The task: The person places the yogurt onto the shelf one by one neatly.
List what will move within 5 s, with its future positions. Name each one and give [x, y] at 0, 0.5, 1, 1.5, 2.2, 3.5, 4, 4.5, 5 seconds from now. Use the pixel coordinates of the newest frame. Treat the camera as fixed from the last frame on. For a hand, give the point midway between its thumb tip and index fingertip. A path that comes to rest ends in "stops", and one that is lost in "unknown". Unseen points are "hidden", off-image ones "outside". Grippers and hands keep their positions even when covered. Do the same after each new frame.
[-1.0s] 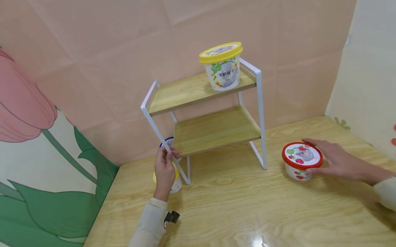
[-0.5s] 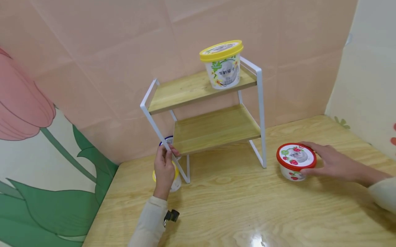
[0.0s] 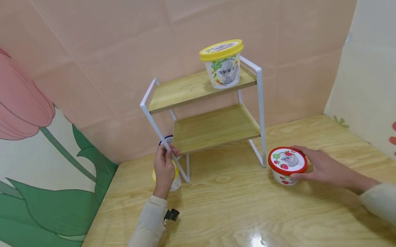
yogurt tub with red lid: [287, 166] [278, 170] [266, 172] [259, 172] [258, 173] [259, 175] stops
right hand: [298, 162] [287, 166] [274, 169] stops

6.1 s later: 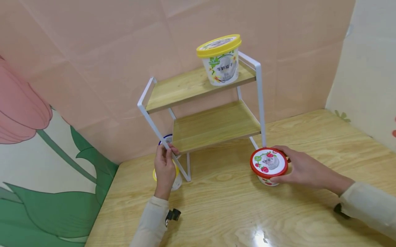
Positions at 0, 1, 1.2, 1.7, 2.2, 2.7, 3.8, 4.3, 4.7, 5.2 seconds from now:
yogurt tub with red lid: [269, 166] [269, 162] [268, 160] [268, 156] [267, 155] [263, 152] [260, 138] [259, 129] [254, 130] [244, 127]
right hand: [279, 164] [278, 158] [277, 156] [277, 152] [276, 151] [272, 148] [269, 136] [267, 127] [260, 131] [250, 128]

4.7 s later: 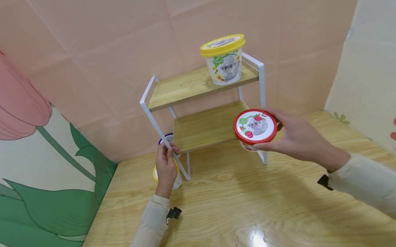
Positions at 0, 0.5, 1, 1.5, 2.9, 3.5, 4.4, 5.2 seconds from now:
yogurt tub with red lid: [255, 130] [246, 127] [239, 125] [234, 122] [230, 117] stops
right hand: [262, 130] [252, 128] [249, 121] [244, 114] [247, 117] [268, 149] [273, 149] [272, 131]

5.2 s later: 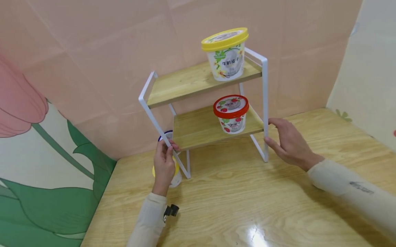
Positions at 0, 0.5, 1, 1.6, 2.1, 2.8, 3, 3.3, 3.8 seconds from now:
left hand: [180, 143] [180, 143] [180, 143] [180, 144] [172, 150] [177, 171] [176, 170] [173, 170] [168, 167]
right hand: [274, 129] [275, 120] [270, 110] [269, 118] stops

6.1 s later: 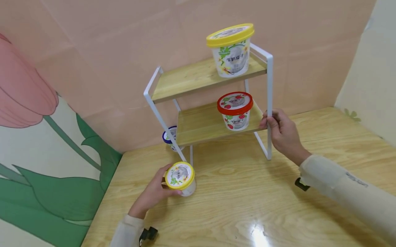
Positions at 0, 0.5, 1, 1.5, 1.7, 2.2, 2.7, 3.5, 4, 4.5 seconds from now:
yogurt tub with yellow lid: [181, 179] [181, 179] [179, 179] [182, 178] [184, 178] [192, 177] [191, 177] [193, 183] [196, 178] [200, 176]
left hand: [184, 178] [183, 176] [179, 175] [184, 175] [188, 175] [197, 172] [187, 170] [194, 180] [200, 176] [205, 173]

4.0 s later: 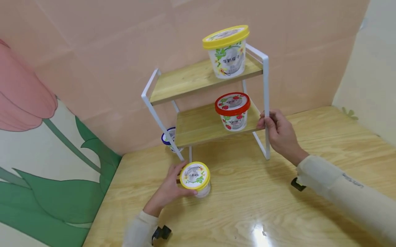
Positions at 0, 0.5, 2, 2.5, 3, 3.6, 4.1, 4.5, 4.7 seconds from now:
yogurt tub with yellow lid: [196, 179] [199, 176] [199, 176] [204, 173] stops
left hand: [200, 177] [204, 174] [202, 172] [212, 169] [213, 170] [209, 171] stops

